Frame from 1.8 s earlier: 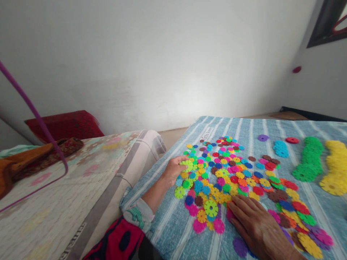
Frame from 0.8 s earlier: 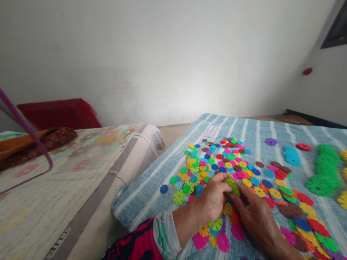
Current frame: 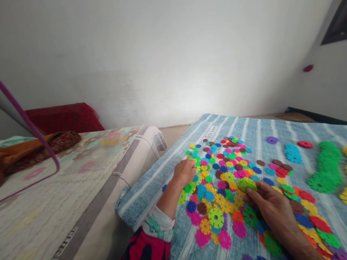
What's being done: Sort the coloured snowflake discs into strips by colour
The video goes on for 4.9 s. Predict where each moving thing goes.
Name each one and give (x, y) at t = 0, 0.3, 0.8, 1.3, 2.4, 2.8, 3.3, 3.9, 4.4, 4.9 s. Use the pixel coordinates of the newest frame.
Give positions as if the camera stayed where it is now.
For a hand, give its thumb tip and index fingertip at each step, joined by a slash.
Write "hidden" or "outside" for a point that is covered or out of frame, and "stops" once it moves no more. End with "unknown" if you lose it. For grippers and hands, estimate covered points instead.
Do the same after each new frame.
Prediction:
small stack of lime snowflake discs: (247, 185) (247, 185) (247, 185) (247, 185) (239, 185) (230, 174) (225, 171) (223, 169) (224, 170) (225, 171)
lime snowflake disc: hidden hidden (197, 163) (203, 163) (239, 184) hidden hidden hidden hidden hidden
green snowflake disc: (250, 216) (250, 216) (250, 216) (250, 216) (250, 216) (249, 212) (249, 210) (320, 177) (317, 179) hidden
left hand: (194, 170)/(195, 174) (198, 168)/(193, 171) (198, 169)/(195, 163) (202, 163)/(202, 161) (243, 193)/(239, 193) (233, 177)/(229, 175) (228, 173)/(223, 171) (227, 172)/(222, 170) (227, 172)/(223, 170) (229, 174)/(225, 173)
right hand: (245, 188)/(245, 186) (246, 189)/(246, 188) (245, 188)/(246, 189) (245, 188)/(245, 190) (240, 190)/(235, 186) (251, 216)/(254, 215) (248, 211)/(248, 211) (324, 172)/(323, 175) (326, 174)/(324, 175) (295, 172)/(290, 175)

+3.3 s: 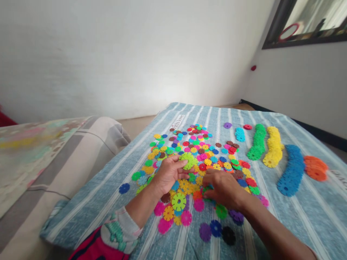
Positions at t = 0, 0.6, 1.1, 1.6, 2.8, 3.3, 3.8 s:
small stack of lime snowflake discs: (188, 160) (186, 159) (186, 160) (187, 161) (195, 175) stops
green snowflake disc: (208, 191) (254, 152) (253, 154) hidden hidden hidden hidden
left hand: (190, 162)/(186, 161) (189, 162)/(185, 160) (189, 162)/(185, 160) (190, 163)/(187, 163) (196, 178)/(193, 181) stops
right hand: (207, 192)/(207, 192) (256, 148)/(256, 151) (257, 150)/(256, 150) (240, 152)/(237, 155) (232, 132)/(236, 131) (230, 131)/(235, 131) (230, 127)/(234, 126)

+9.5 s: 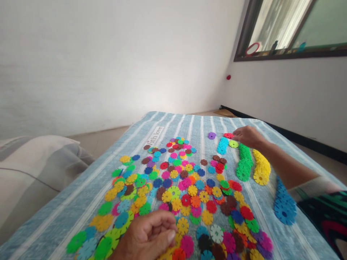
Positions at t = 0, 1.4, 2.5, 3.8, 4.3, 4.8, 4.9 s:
left hand: (175, 230)/(176, 228) (130, 241)/(135, 220) (125, 246)/(131, 233) outside/(132, 256) outside/(163, 259) outside outside
right hand: (232, 138)/(231, 138) outside outside outside outside outside outside

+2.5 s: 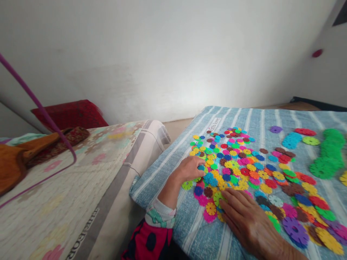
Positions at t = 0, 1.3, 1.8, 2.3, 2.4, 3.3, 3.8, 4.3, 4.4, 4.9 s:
small stack of lime snowflake discs: (219, 198) (227, 200) (230, 193) (231, 202) (232, 203) (236, 199) (235, 197) (238, 190) (239, 190) (240, 194)
lime snowflake disc: hidden (203, 180) (226, 188) hidden hidden hidden hidden hidden hidden hidden
lime snowflake disc: hidden hidden (195, 177) (195, 177) (195, 177) (194, 175) (207, 168) (237, 186) (238, 187) hidden
left hand: (203, 173)/(205, 169) (205, 186)/(209, 176) (230, 197)/(228, 182) (232, 204)/(232, 190) (233, 205)/(233, 191) (196, 183)/(199, 176) (210, 176)/(211, 166) (235, 191)/(234, 183) (239, 194)/(237, 185) (227, 185)/(226, 184)
right hand: (227, 213)/(218, 205) (231, 209)/(224, 193) (237, 206)/(231, 187) (236, 210)/(228, 193) (236, 211)/(228, 194) (239, 206)/(234, 191) (239, 204)/(234, 190) (239, 200)/(237, 183) (240, 200)/(238, 182) (241, 202)/(237, 186)

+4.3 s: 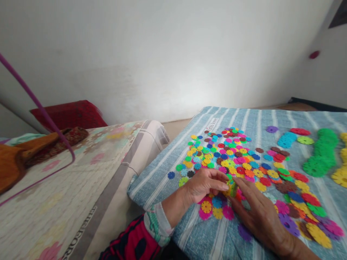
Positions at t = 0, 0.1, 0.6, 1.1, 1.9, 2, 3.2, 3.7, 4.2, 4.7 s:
small stack of lime snowflake discs: (232, 188) (233, 188) (234, 192) (233, 194) (234, 189) (235, 187) (245, 173) (305, 136) (302, 138) (302, 138)
lime snowflake disc: (184, 182) (184, 182) (184, 182) (185, 182) (232, 185) (235, 183) hidden hidden hidden hidden
left hand: (229, 189)/(229, 181) (233, 192)/(232, 183) (221, 184)/(221, 183) (185, 186)/(181, 183) (229, 183)/(226, 185) (233, 181)/(231, 184) (244, 176)/(249, 169) (237, 175)/(239, 177) (234, 174)/(234, 177) (235, 175)/(234, 179)
right hand: (234, 198)/(232, 181) (234, 198)/(232, 181) (235, 200)/(231, 184) (233, 200)/(230, 187) (234, 196)/(233, 180) (234, 194)/(234, 177) (248, 171)/(244, 167) (307, 134)/(305, 132) (305, 136)/(301, 134) (306, 137)/(303, 138)

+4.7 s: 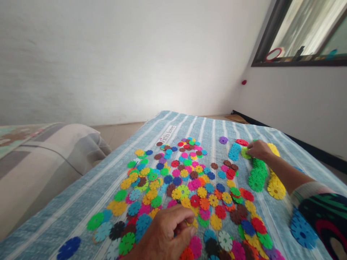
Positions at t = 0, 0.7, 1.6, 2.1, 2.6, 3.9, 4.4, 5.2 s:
small stack of lime snowflake discs: (247, 153) (246, 153) (249, 160) stops
lime snowflake disc: hidden hidden hidden hidden hidden (152, 186) (152, 185) (197, 221)
left hand: (191, 229)/(188, 240) (191, 228)/(191, 237) (164, 201)/(164, 211) (132, 198)/(135, 200) (144, 194)/(139, 193) (152, 190)/(149, 183) (150, 190)/(148, 183) (189, 220)/(191, 222)
right hand: (250, 153)/(248, 154) (248, 153)/(247, 151) (229, 234)/(223, 223) unknown

